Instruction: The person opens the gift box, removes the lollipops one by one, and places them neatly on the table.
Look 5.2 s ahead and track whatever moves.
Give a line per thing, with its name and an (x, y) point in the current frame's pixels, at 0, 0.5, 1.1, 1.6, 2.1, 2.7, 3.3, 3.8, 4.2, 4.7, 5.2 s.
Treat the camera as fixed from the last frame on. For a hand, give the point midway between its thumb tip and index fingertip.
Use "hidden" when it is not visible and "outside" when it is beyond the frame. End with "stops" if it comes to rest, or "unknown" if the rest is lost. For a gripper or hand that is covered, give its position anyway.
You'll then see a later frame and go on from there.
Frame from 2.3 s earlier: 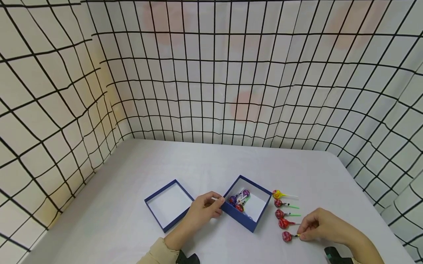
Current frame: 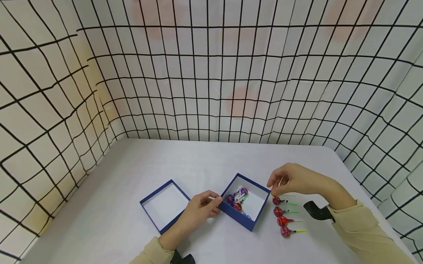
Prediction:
dark purple lollipop with white stick: (238, 196) (238, 196) (238, 196) (238, 196) (238, 197) (240, 195) (242, 196) (259, 190) (277, 189) (293, 190) (302, 193)
right hand: (273, 191) (252, 191) (248, 196) (248, 195) (249, 197) (253, 195) (262, 190) (280, 188) (296, 188) (314, 191) (322, 194)

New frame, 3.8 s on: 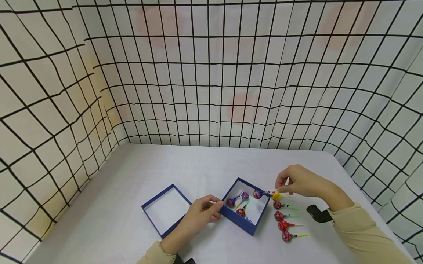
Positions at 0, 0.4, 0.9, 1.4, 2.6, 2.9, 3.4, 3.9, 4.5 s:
dark purple lollipop with white stick: (260, 194) (277, 192) (293, 194) (302, 196) (307, 201) stops
right hand: (280, 192) (296, 191) (314, 195) (322, 198) (325, 200) (325, 200) (325, 200) (322, 193) (285, 183)

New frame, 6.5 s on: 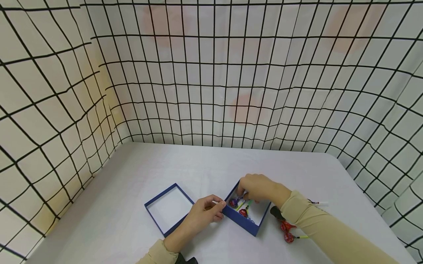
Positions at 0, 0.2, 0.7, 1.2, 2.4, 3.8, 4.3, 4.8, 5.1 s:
dark purple lollipop with white stick: (234, 202) (234, 203) (236, 205) (237, 207) (238, 198) (275, 192) (295, 198) (309, 208) (313, 211)
right hand: (245, 199) (246, 199) (247, 201) (248, 200) (250, 196) (288, 194) (309, 201) (322, 208) (326, 211)

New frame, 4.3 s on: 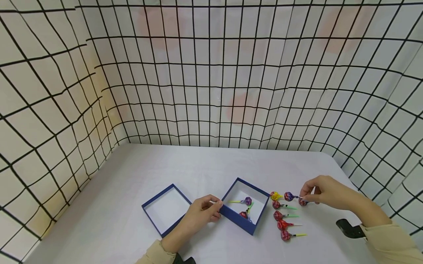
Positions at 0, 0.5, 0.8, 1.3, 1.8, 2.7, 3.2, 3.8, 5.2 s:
dark purple lollipop with white stick: (291, 197) (305, 206) (308, 209) (309, 210) (308, 209) (312, 210) stops
right hand: (304, 199) (318, 206) (322, 209) (321, 210) (320, 209) (316, 200) (298, 192) (268, 185) (238, 199)

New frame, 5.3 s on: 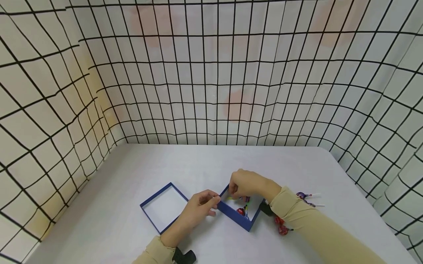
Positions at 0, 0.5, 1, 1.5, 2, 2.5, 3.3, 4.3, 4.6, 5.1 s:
purple lollipop with yellow stick: (245, 199) (247, 200) (248, 202) (245, 202) (242, 199) (243, 193) (274, 198) (306, 206) (311, 208) (310, 213)
right hand: (235, 197) (236, 204) (236, 200) (240, 193) (244, 189) (255, 186) (294, 189) (328, 202) (334, 206) (334, 209)

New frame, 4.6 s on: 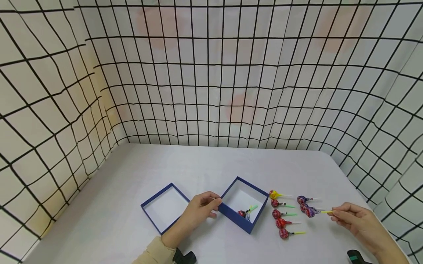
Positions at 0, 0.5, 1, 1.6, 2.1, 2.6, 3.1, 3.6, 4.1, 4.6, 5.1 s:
right hand: (336, 210) (335, 213) (328, 215) (328, 217) (329, 216) (329, 216) (329, 216) (331, 214) (324, 200) (297, 184) (271, 181)

